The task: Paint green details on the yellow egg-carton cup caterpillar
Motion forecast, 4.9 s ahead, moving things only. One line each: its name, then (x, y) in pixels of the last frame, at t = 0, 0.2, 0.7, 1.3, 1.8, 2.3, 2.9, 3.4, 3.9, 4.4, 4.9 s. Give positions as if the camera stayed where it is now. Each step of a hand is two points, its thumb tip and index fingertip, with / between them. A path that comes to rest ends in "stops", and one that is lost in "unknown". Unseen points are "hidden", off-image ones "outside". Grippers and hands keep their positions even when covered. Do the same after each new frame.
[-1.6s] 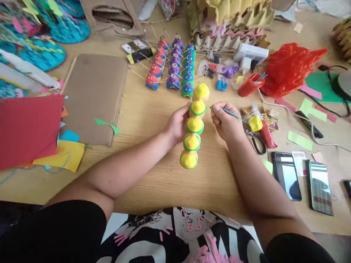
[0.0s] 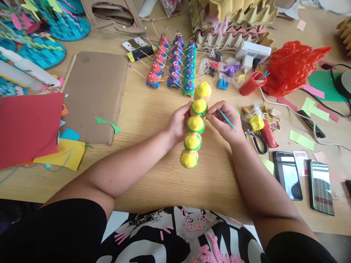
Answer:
yellow and green egg-carton caterpillar: hidden hidden (195, 124) (195, 125) (198, 126) (199, 126) (203, 127) stops
thin blue paintbrush: (226, 119) (225, 119) (226, 120) (224, 119) (236, 106) (246, 104) (257, 108) (228, 124) (220, 129) (247, 116) (267, 101)
right hand: (203, 118)/(210, 114) (202, 117)/(210, 114) (207, 112)/(208, 116) (202, 115)/(210, 114) (220, 110)/(228, 103) (230, 95)/(238, 98) (238, 88)/(239, 90) (207, 112)/(208, 110) (203, 116)/(204, 118) (221, 98)/(217, 106) (244, 87)/(245, 91)

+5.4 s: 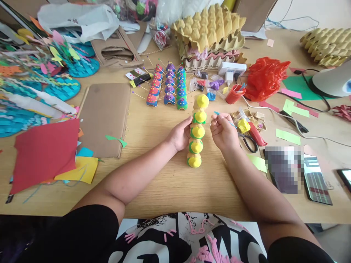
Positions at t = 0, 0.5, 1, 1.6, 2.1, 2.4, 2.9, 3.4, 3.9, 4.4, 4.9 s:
thin blue paintbrush: (226, 120) (215, 123) (216, 126) stops
right hand: (218, 114)/(221, 118) (210, 121)/(210, 124) (208, 123)/(209, 125) (203, 125)/(206, 127) stops

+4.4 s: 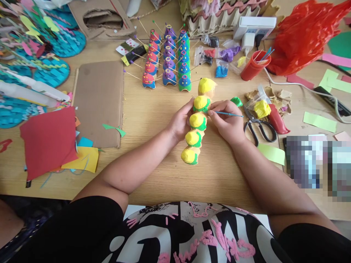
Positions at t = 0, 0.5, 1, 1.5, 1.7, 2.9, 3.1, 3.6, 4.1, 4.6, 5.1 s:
right hand: (207, 113)/(213, 115) (209, 112)/(214, 114) (210, 111)/(215, 114) stops

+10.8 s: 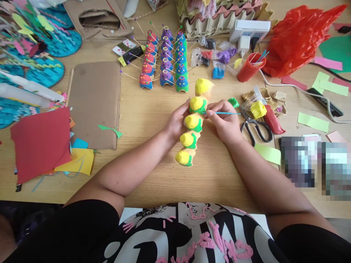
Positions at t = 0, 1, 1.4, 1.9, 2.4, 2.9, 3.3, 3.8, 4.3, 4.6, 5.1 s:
yellow and green egg-carton caterpillar: (194, 122) (195, 123) (196, 123) (197, 123) (196, 123) (197, 124) (198, 123) (207, 123) (207, 124) (208, 125) (209, 126)
thin blue paintbrush: (223, 113) (225, 112) (223, 112) (224, 111) (225, 111) (226, 111) (228, 110) (223, 102) stops
left hand: (192, 97)/(201, 103) (193, 96)/(204, 102) (194, 98)/(205, 102) (194, 95)/(205, 105) (194, 94)/(207, 109) (195, 95)/(207, 106) (197, 96)/(207, 105) (207, 106)/(210, 109) (209, 110)/(209, 108) (209, 110)/(208, 111) (208, 109)/(208, 114)
right hand: (207, 112)/(213, 114) (209, 110)/(214, 113) (207, 111)/(212, 114) (208, 110)/(212, 112) (210, 108)/(213, 111) (209, 109)/(213, 113) (216, 105)/(218, 110) (229, 93)/(219, 106) stops

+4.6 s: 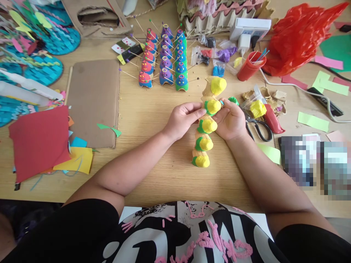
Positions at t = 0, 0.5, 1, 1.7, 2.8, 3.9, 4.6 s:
left hand: (208, 108)/(207, 110) (207, 108)/(208, 113) (207, 107)/(202, 113) (209, 114)/(207, 113) (211, 121)/(207, 115) (208, 113)/(206, 114) (209, 116)/(205, 113)

